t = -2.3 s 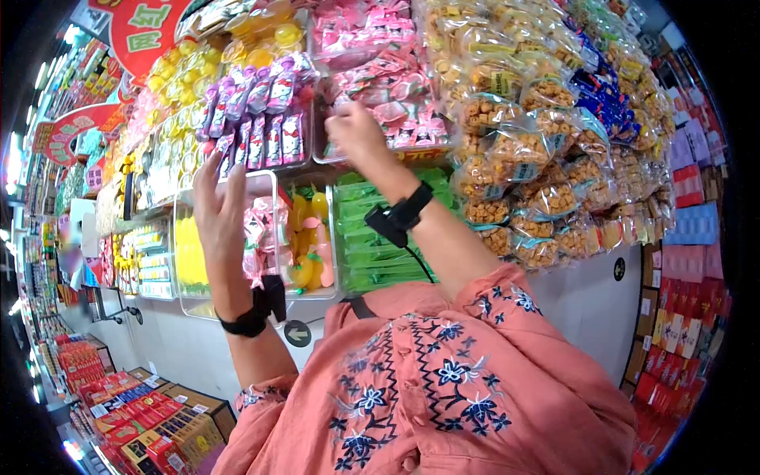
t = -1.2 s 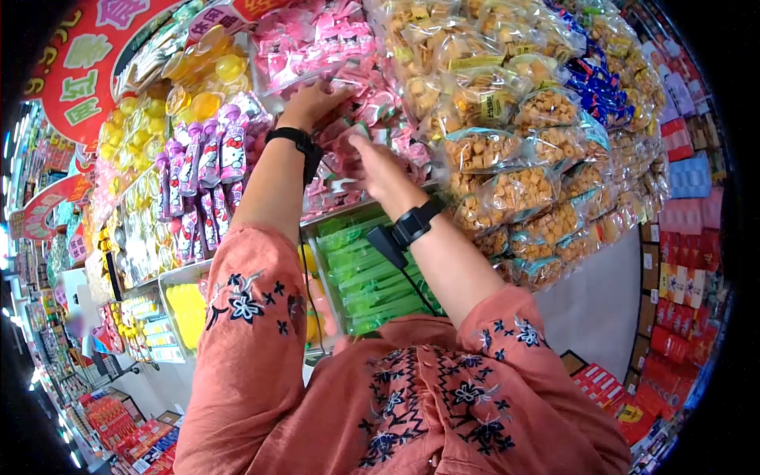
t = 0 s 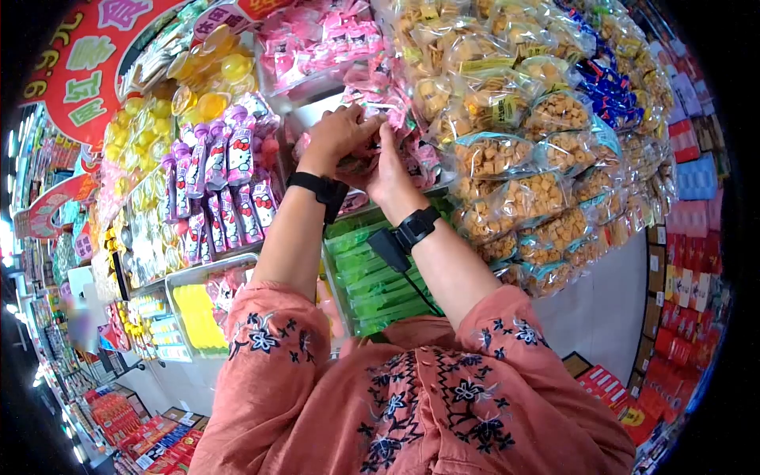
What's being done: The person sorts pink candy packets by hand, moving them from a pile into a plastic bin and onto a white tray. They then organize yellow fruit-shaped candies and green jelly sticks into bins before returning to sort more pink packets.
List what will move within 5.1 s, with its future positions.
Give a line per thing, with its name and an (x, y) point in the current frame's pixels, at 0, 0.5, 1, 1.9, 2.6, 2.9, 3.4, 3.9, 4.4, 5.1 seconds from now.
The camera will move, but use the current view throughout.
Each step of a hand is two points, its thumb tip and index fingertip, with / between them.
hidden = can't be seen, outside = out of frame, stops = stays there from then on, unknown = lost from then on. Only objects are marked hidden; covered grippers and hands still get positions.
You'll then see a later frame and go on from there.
handful of pink candy packets: (360, 150) (363, 136) (249, 219) hidden hidden hidden hidden hidden hidden hidden
handful of pink candy packets: hidden hidden (371, 121) (371, 121) (392, 113) (391, 118) (392, 120) (364, 139) (390, 145) (375, 157)
left hand: (381, 120)/(358, 114) (373, 106)/(348, 101) (227, 230)/(215, 227) (251, 238)/(220, 213) (394, 68)/(379, 54) (386, 87)/(374, 68) (401, 87)/(388, 68) (374, 119)/(369, 106) (414, 108)/(407, 100) (388, 130)/(392, 119)
right hand: (386, 121)/(351, 129) (380, 118)/(356, 114) (250, 237)/(223, 232) (304, 203)/(299, 202) (373, 169)/(384, 152) (373, 169)/(384, 151) (376, 166)/(385, 152) (376, 167)/(383, 162) (384, 183)/(397, 175) (369, 188)/(394, 156)

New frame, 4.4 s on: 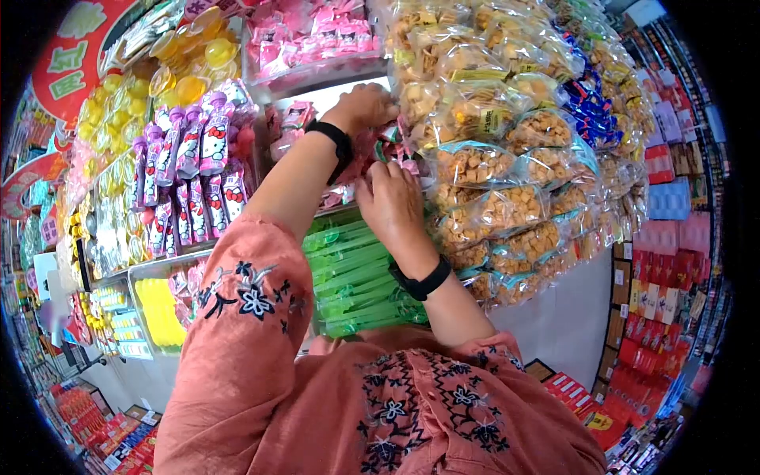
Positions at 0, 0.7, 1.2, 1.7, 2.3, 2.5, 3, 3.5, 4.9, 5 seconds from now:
handful of pink candy packets: (369, 146) (352, 157) (347, 154) (361, 137) (259, 194) (190, 292) (194, 327) hidden hidden hidden
handful of pink candy packets: hidden hidden hidden hidden (339, 316) (339, 316) (339, 316) (331, 213) (330, 155) (330, 154)
left hand: (397, 111)/(390, 102) (367, 131)/(372, 120) (362, 139)/(375, 124) (379, 100)/(379, 111) (252, 128)/(258, 120) (152, 249)/(165, 225) (163, 290)/(153, 283) (310, 159)/(270, 153) (332, 155)/(296, 142) (327, 154)/(301, 139)
right hand: (361, 184)/(375, 177) (344, 187)/(372, 157) (335, 176)/(373, 134) (341, 154)/(371, 114) (236, 217)/(254, 141) (199, 316)/(178, 238) (200, 330)/(184, 302) (339, 155)/(354, 133) (336, 145)/(365, 129) (332, 145)/(359, 131)

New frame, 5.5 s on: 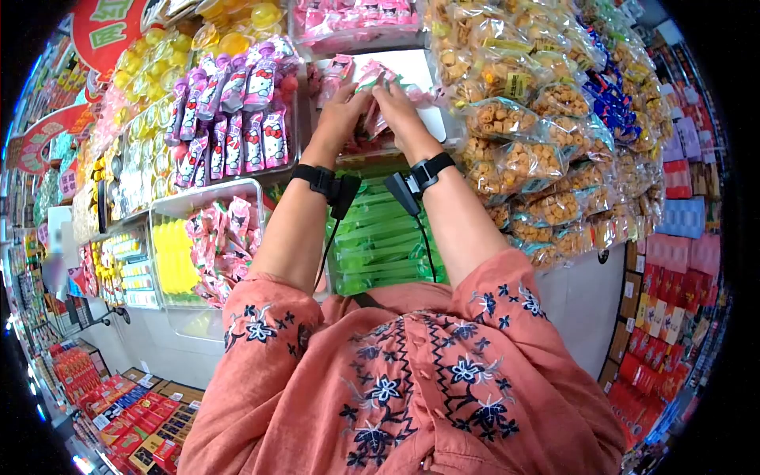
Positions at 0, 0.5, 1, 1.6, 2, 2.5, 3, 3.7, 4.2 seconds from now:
handful of pink candy packets: (369, 103) (370, 94) (208, 226) (242, 249) hidden hidden hidden hidden hidden
handful of pink candy packets: hidden hidden (361, 83) (361, 83) (361, 83) (369, 90) (390, 111) (390, 106) (373, 118)
left hand: (367, 90)/(357, 85) (370, 71)/(360, 60) (208, 215)/(195, 193) (215, 221)/(193, 214) (358, 90)/(333, 68) (366, 77)/(350, 62) (414, 100)/(404, 77) (416, 116)/(416, 106) (394, 95)/(388, 75)
right hand: (376, 86)/(378, 87) (384, 68)/(377, 74) (204, 192)/(203, 182) (227, 200)/(234, 198) (368, 122)/(359, 127) (399, 123)/(394, 124) (405, 123)/(401, 121) (415, 122)/(413, 119) (399, 122)/(415, 105)

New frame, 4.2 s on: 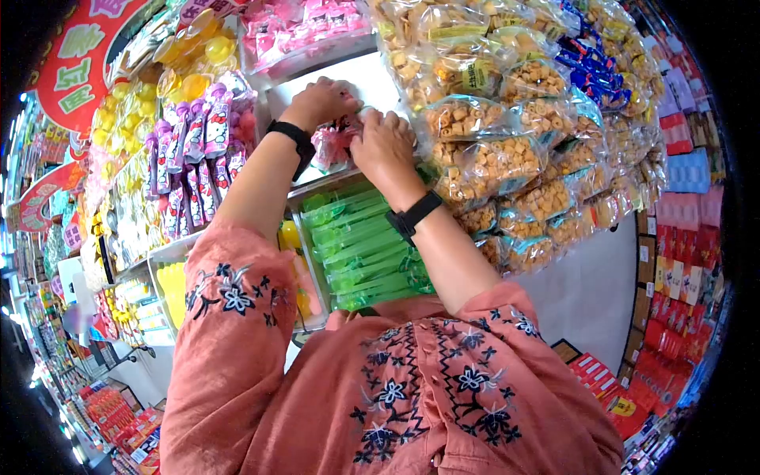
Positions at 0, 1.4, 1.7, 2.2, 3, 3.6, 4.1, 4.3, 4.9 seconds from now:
handful of pink candy packets: (340, 135) (335, 137) (342, 133) (325, 110) (195, 313) hidden hidden hidden hidden
left hand: (356, 107)/(348, 87) (328, 105)/(329, 121) (343, 102)/(348, 111) (315, 87)/(320, 96) (169, 311)/(179, 302) (202, 289)/(190, 270) (352, 141)/(325, 123) (364, 145)/(334, 130) (373, 139)/(355, 138)
right hand: (360, 138)/(375, 116) (334, 123)/(352, 116) (339, 118)/(352, 106) (321, 105)/(325, 93) (189, 325)/(180, 298) (232, 262)/(232, 254) (344, 218)/(340, 208) (366, 218)/(366, 207) (379, 221)/(376, 212)

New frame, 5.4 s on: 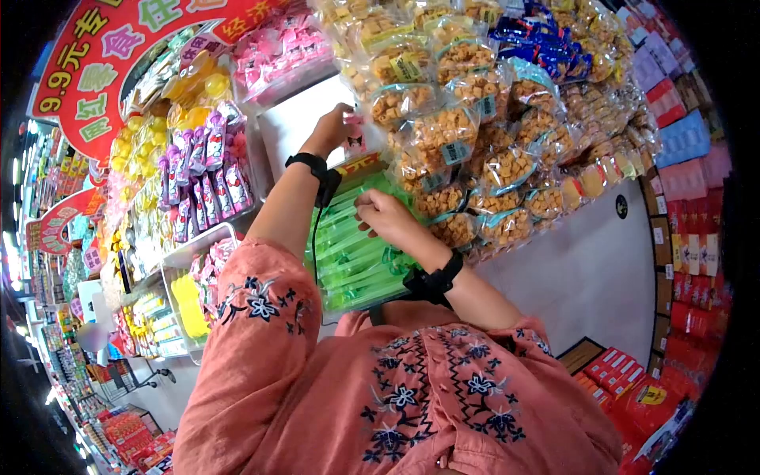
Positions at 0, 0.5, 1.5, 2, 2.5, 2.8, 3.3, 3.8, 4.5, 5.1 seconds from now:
pink candy packet: (354, 140) (307, 183) (291, 239) (310, 216) (309, 175) (305, 172) (311, 179) (311, 181) (308, 111) (322, 117)
pink candy packet: (354, 119) (311, 163) (300, 231) (317, 208) (321, 170) (317, 168) (323, 172) (320, 172) (314, 108) (334, 112)
left hand: (357, 129)/(351, 119) (299, 154)/(307, 160) (269, 220)/(279, 218) (290, 194)/(299, 193) (315, 170)/(323, 166) (304, 162)/(314, 161) (297, 167)/(311, 167) (297, 168)/(311, 163) (299, 98)/(307, 95) (319, 108)/(306, 96)
right hand: (359, 209)/(357, 209) (348, 179)/(351, 165) (316, 225)/(308, 214) (322, 214)/(319, 196) (329, 181)/(325, 166) (328, 177)/(324, 171) (332, 172)/(326, 173) (330, 179)/(323, 164) (328, 159)/(323, 146) (332, 164)/(334, 154)

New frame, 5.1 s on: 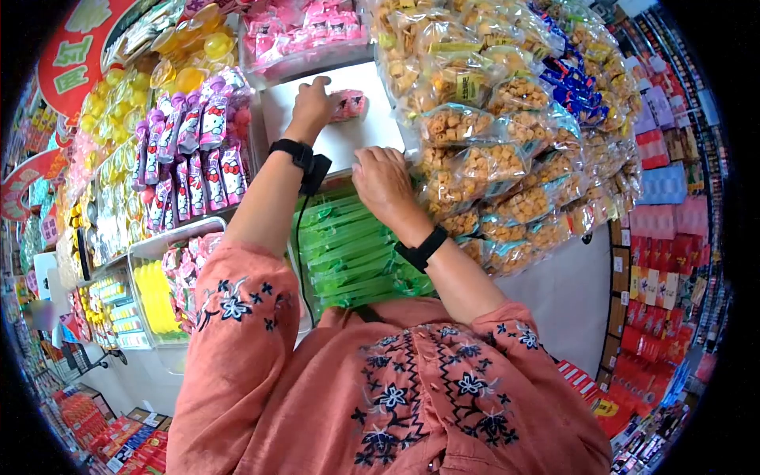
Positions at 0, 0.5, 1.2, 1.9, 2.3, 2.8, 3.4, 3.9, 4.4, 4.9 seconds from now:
pink candy packet: (338, 107) (346, 91) (356, 69) (350, 71) stops
pink candy packet: (355, 104) (358, 103) (371, 73) stops
left hand: (338, 97)/(325, 80) (346, 111)/(348, 96) (363, 87)/(359, 70) (362, 105)/(376, 84) (363, 109)/(376, 84) (363, 107)/(373, 86) (358, 54)/(348, 38) (172, 238)/(166, 196) (170, 324)/(164, 310) (195, 310)/(183, 309)
right hand: (357, 167)/(362, 157) (358, 166)/(360, 160) (357, 166)/(358, 160) (357, 167)/(359, 159) (357, 167)/(358, 160) (357, 170)/(358, 161) (356, 167)/(358, 160) (323, 210)/(319, 199) (255, 299)/(238, 286) (253, 319)/(236, 305)

